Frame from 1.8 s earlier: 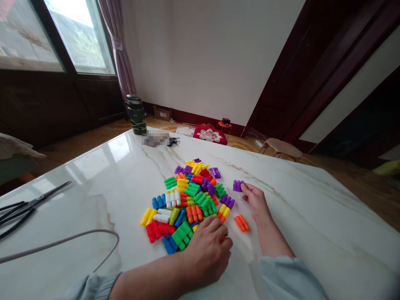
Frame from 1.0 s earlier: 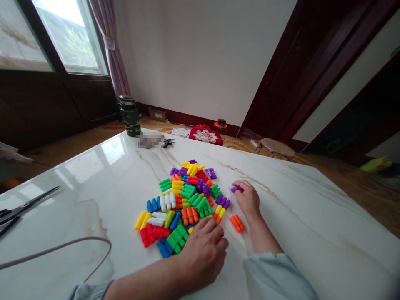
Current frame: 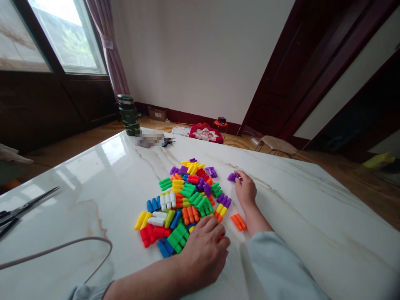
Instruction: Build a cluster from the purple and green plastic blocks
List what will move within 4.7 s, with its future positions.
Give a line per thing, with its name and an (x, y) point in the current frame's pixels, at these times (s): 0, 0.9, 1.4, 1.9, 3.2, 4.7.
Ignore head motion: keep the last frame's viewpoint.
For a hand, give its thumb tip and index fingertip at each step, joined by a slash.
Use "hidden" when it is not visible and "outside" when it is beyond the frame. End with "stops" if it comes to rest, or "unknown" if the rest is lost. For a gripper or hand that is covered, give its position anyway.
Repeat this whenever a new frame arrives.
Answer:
purple plastic block: (211, 172) (209, 170) (210, 171) (237, 195) (251, 186) (245, 188)
right hand: (239, 179)/(235, 171) (215, 170)/(213, 168) (213, 176)/(207, 169) (242, 187)/(240, 186) (251, 188)/(249, 180) (246, 187)/(246, 184)

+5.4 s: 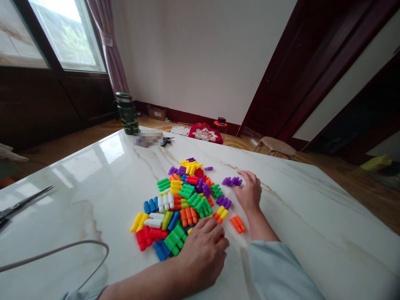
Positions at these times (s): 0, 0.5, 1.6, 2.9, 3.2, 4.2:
purple plastic block: (224, 202) (224, 202) (231, 187) (238, 179) stops
right hand: (238, 184)/(237, 173) (230, 179)/(229, 175) (230, 189)/(230, 188) (226, 189)/(224, 184) (225, 189)/(224, 183) (191, 164)/(187, 160)

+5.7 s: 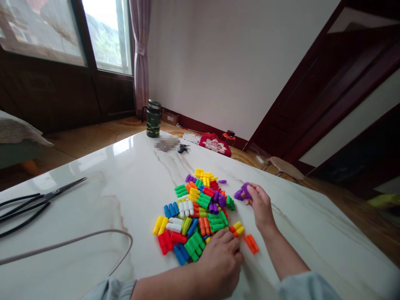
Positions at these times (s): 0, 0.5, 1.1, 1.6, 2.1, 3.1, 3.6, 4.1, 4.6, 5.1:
purple plastic block: (246, 190) (255, 204) (258, 201) (257, 200) stops
purple plastic block: (222, 201) (222, 201) (222, 201) (222, 201) (221, 200) (244, 194) (246, 205) (242, 198) stops
right hand: (247, 185)/(244, 185) (257, 207)/(255, 201) (256, 204)/(258, 197) (256, 204)/(258, 197) (217, 199)/(220, 187) (254, 196)/(247, 198) (253, 204)/(249, 202) (247, 200)/(245, 197) (243, 203)/(238, 202) (244, 204)/(237, 200)

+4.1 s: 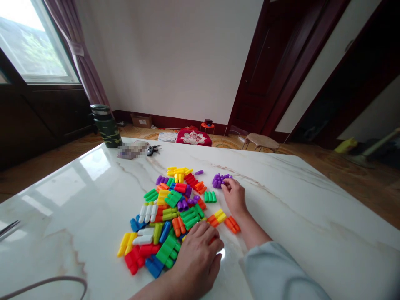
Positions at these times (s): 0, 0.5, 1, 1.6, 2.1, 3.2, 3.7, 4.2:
purple plastic block: (194, 200) (194, 200) (194, 200) (194, 200) (194, 200) (228, 178) (225, 188) (225, 183)
right hand: (223, 184)/(222, 182) (220, 189)/(215, 189) (221, 189)/(215, 186) (227, 189)/(222, 185) (223, 189)/(217, 187) (226, 182)/(222, 178) (230, 188)/(224, 182) (222, 187)/(227, 183)

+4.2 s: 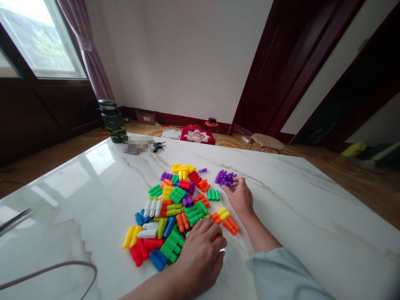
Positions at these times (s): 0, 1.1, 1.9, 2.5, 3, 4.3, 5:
purple plastic block: (192, 189) (192, 189) (194, 187) (232, 187) (228, 184) stops
purple plastic block: (188, 201) (188, 201) (188, 201) (188, 201) (188, 201) (188, 201) (234, 176)
right hand: (226, 186)/(231, 182) (222, 189)/(219, 187) (199, 189)/(189, 182) (237, 188)/(234, 185) (232, 189)/(231, 192) (209, 192)/(207, 188) (233, 179)/(233, 175)

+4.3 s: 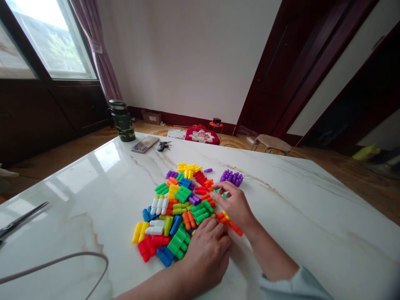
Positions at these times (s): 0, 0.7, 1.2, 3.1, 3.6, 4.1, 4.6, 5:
purple plastic block: (194, 200) (241, 177) (239, 187) (235, 185) stops
purple plastic block: (174, 175) (174, 175) (174, 175) (168, 174) (170, 174) (172, 173) (174, 173) (186, 161)
left hand: (230, 252)/(230, 251) (228, 248)/(230, 250) (227, 248)/(230, 250) (228, 226)/(243, 226) unknown
right hand: (215, 191)/(213, 188) (239, 179)/(239, 175) (239, 187)/(242, 186) (170, 174)/(166, 175) (171, 175)/(165, 172) (174, 174)/(171, 169) (176, 178)/(178, 172) (184, 167)/(183, 160)

